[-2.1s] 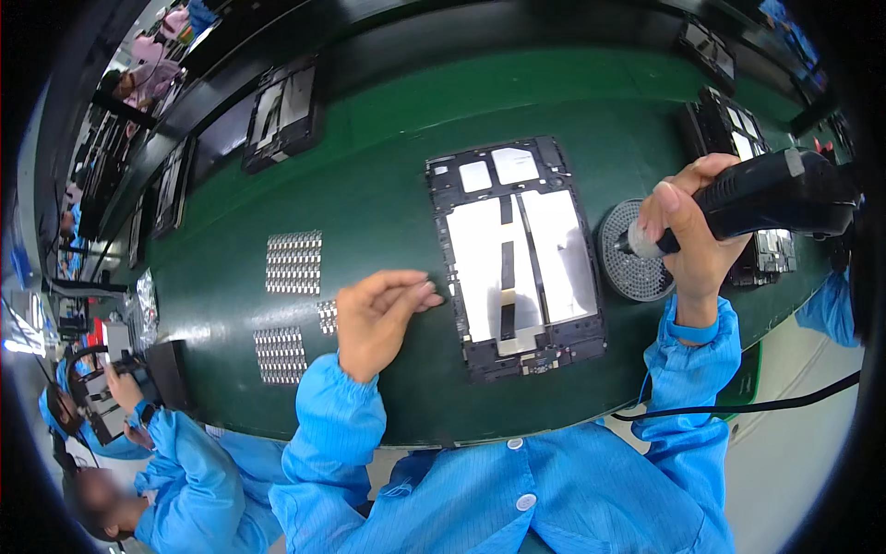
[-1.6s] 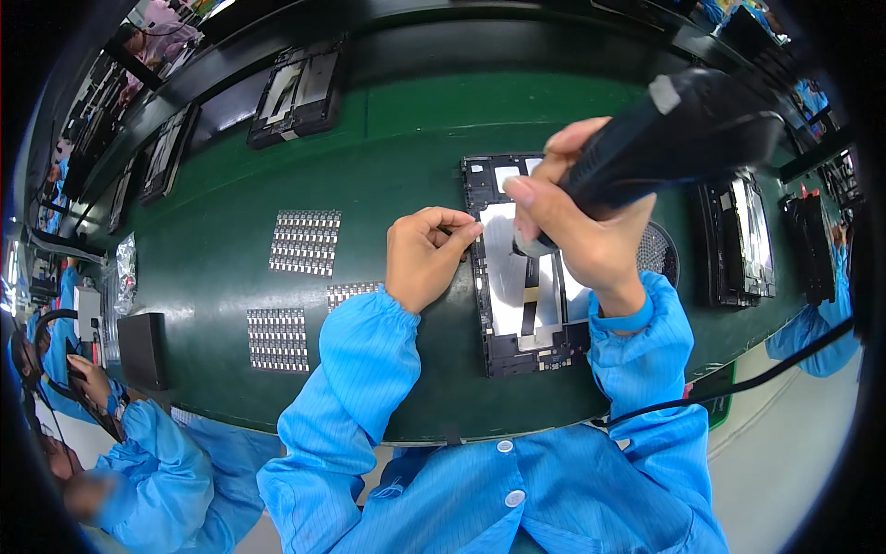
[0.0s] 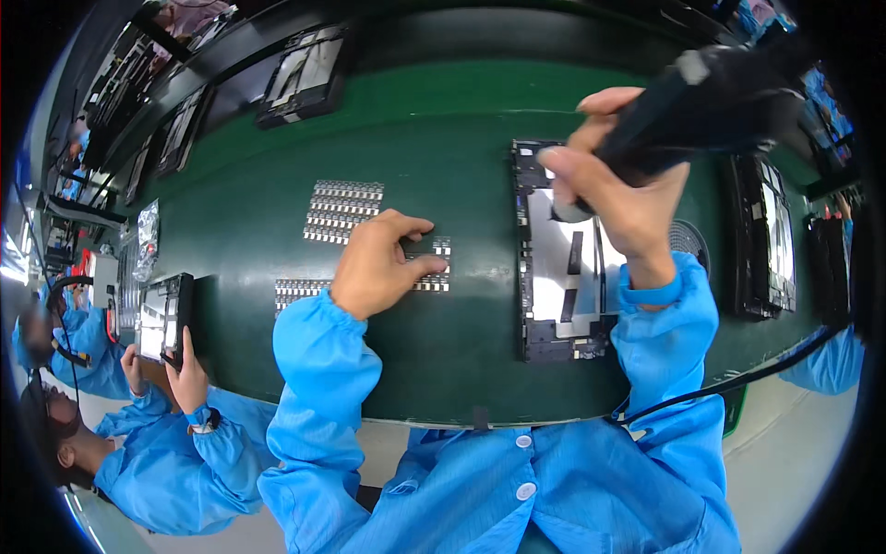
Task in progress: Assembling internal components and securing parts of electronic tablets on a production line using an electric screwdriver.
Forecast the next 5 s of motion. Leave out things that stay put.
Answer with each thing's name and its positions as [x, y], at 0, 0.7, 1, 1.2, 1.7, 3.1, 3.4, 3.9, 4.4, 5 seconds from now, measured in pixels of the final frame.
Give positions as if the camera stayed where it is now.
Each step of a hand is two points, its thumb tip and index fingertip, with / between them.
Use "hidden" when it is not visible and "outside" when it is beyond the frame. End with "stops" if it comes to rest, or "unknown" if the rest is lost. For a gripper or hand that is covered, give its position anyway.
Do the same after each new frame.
black electric screwdriver: [671, 122] [764, 228] [747, 216] [748, 219] [766, 230] [622, 102] [615, 103] [664, 115] [725, 234] [636, 275]
open tablet chassis: [570, 256] [570, 256] [570, 256] [570, 256] [570, 256] [570, 256] [570, 256] [570, 256] [518, 119] [357, 51]
narrow strip of small circuit boards: [415, 266] [437, 265] [420, 262] [409, 260] stops
left hand: [433, 263]/[426, 233] [437, 251]/[433, 241] [476, 279]/[470, 275] [482, 292]/[480, 284] [487, 299]/[488, 286] [408, 258]/[415, 245] [401, 259]/[415, 248] [466, 286]/[463, 255] [521, 198]/[523, 166] [591, 88]/[614, 76]
right hand: [540, 154]/[575, 108] [696, 211]/[714, 201] [681, 209]/[702, 198] [677, 212]/[701, 203] [692, 210]/[713, 197] [513, 138]/[536, 109] [503, 149]/[528, 123] [540, 141]/[568, 105] [733, 275]/[657, 205] [661, 328]/[621, 293]

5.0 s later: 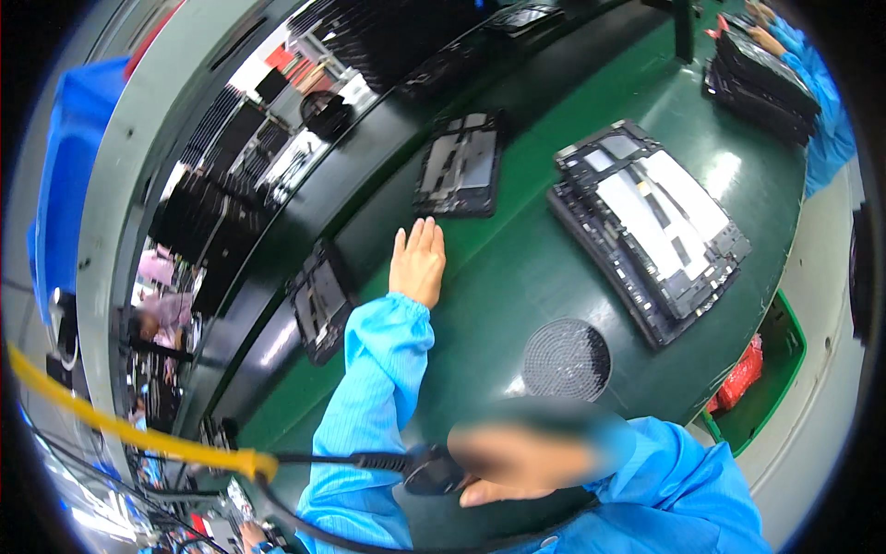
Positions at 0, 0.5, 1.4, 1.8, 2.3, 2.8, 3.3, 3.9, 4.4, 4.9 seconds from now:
black electric screwdriver: [440, 468] [434, 459] [583, 303] [567, 322] [565, 322] [440, 423] [362, 413] [352, 447] [361, 424] [357, 423]
open tablet chassis: [460, 166] [429, 157] [461, 446] [472, 441] [476, 436] [473, 443] stops
left hand: [427, 258]/[434, 227] [382, 205]/[375, 186] [498, 527]/[474, 510] [528, 519]/[493, 494] [461, 497]/[459, 492] [424, 471]/[416, 462] [423, 468]/[420, 462] [431, 440]/[427, 435] stops
right hand: [460, 501]/[455, 473] [454, 489]/[454, 459] [586, 319]/[541, 319] [564, 345]/[527, 321] [546, 357]/[522, 330] [480, 465]/[404, 398] [359, 440]/[356, 414] [357, 490]/[343, 427] [359, 458]/[342, 432] [361, 458]/[345, 436]

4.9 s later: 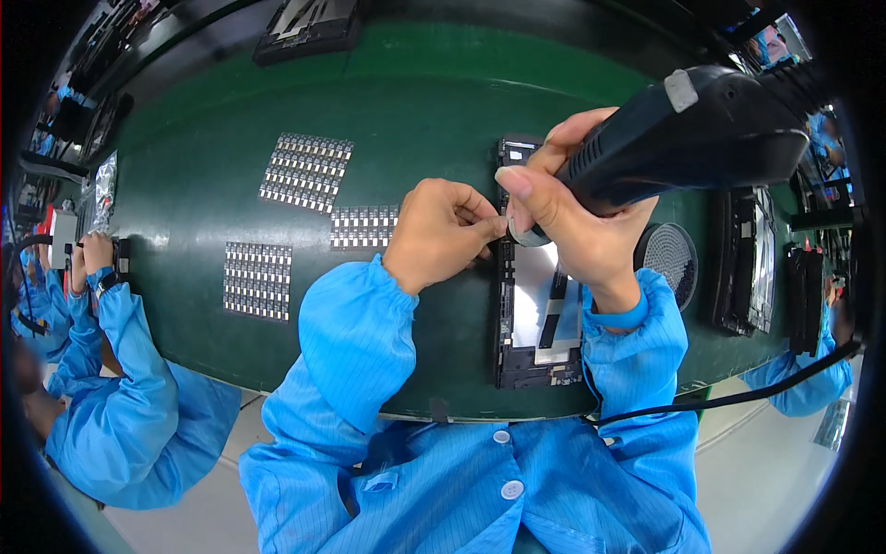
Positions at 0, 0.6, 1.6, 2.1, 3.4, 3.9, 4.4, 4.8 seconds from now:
black electric screwdriver: [664, 143] [670, 145] [766, 263] [774, 268] [685, 150] [686, 145] [769, 206] [815, 258]
open tablet chassis: [551, 270] [551, 270] [551, 270] [551, 270] [551, 270] [551, 270] [596, 274] [592, 246]
narrow strip of small circuit boards: [368, 227] [404, 225] [388, 239] [379, 246] stops
left hand: [500, 222]/[491, 225] [432, 225]/[423, 185] [460, 214]/[464, 200] [472, 233]/[477, 224] [500, 232]/[505, 218] [471, 220]/[491, 208] [554, 399]/[564, 355] [531, 360]/[563, 326]
right hand: [506, 176]/[550, 127] [495, 203]/[542, 113] [704, 234]/[721, 230] [710, 238]/[739, 226] [532, 168]/[580, 124] [537, 164]/[571, 123] [684, 172]/[715, 141] [766, 212]/[798, 192]

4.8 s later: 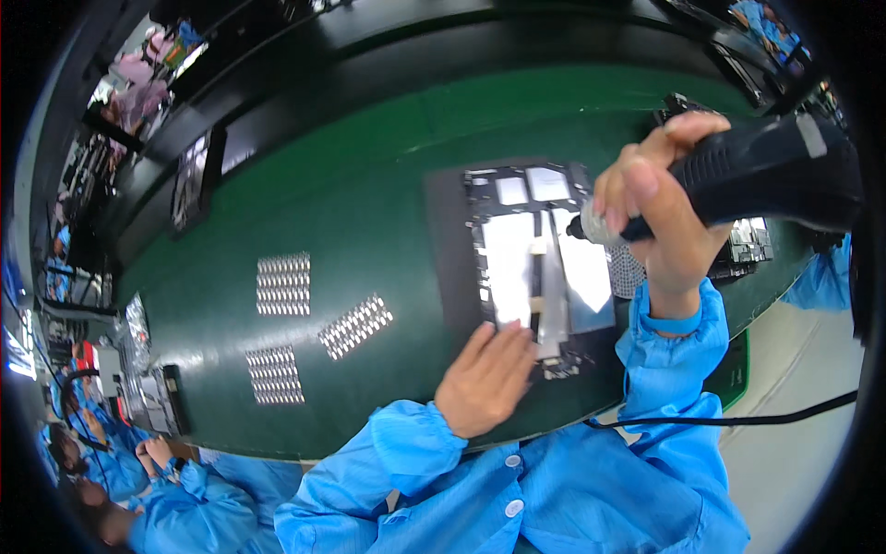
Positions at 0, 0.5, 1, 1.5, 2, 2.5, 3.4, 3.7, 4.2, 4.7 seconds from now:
black electric screwdriver: [727, 177] [517, 258] [481, 421] [523, 409] [578, 354] [625, 206] [732, 192] [720, 188] [728, 201] [618, 193]
open tablet chassis: [533, 266] [345, 97] [265, 141] stops
open tablet chassis: [734, 208] [734, 208] [742, 194] [727, 184] [717, 98] [482, 188] [503, 294] [510, 296] stops
left hand: [517, 385]/[529, 348] [381, 147]/[374, 116] [702, 286]/[730, 205] [685, 230]/[720, 196] [701, 96]/[722, 82] [423, 260]/[442, 228] [478, 340]/[452, 287] [484, 328]/[493, 318] [418, 324]/[407, 310] [442, 289]/[437, 283]
right hand: [624, 171]/[670, 115] [510, 344]/[518, 287] [515, 488]/[493, 449] [534, 466]/[509, 421] [596, 436]/[568, 387] [624, 331]/[606, 279] [654, 190]/[671, 176] [642, 191]/[661, 177] [654, 197]/[678, 175] [488, 253]/[515, 179]

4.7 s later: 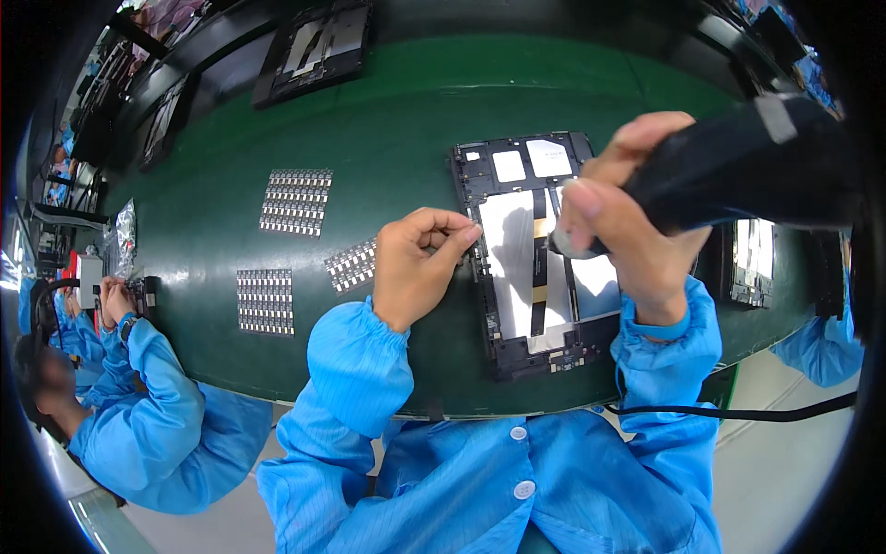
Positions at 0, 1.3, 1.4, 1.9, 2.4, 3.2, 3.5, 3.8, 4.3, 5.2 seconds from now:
black electric screwdriver: [720, 173] [593, 114] [593, 114] [579, 122] [586, 124] [765, 213] [758, 206] [777, 223] [615, 107] [646, 93]
left hand: [475, 234]/[470, 227] [481, 227]/[472, 225] [480, 226]/[471, 225] [481, 223]/[472, 224] [470, 227]/[463, 226] [475, 233]/[462, 228] [464, 229]/[458, 226] [484, 231]/[479, 227] [491, 237]/[489, 234] unknown
right hand: [573, 195]/[621, 126] [454, 173]/[486, 110] [451, 174]/[484, 112] [432, 195]/[462, 149] [446, 189]/[469, 125] [696, 189]/[716, 175] [682, 186]/[700, 179] [704, 186]/[737, 163] [481, 158]/[508, 108] [461, 183]/[491, 131]

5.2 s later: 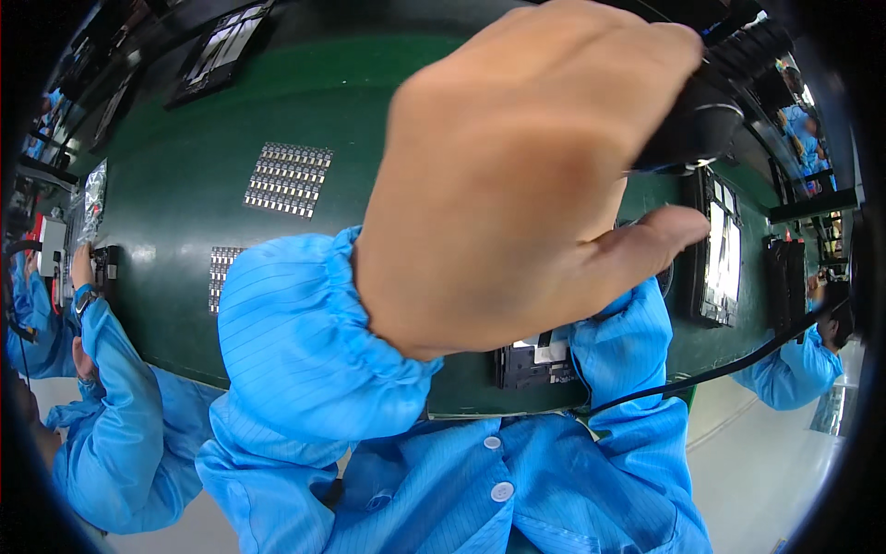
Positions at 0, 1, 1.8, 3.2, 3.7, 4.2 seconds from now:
black electric screwdriver: [678, 132] [714, 165] [678, 158] [653, 161] [675, 177] [736, 207]
right hand: [495, 180]/[534, 136] [508, 197]/[540, 154] [493, 206]/[513, 158] [501, 224]/[516, 175] [533, 214]/[571, 172] [640, 191]/[682, 130]

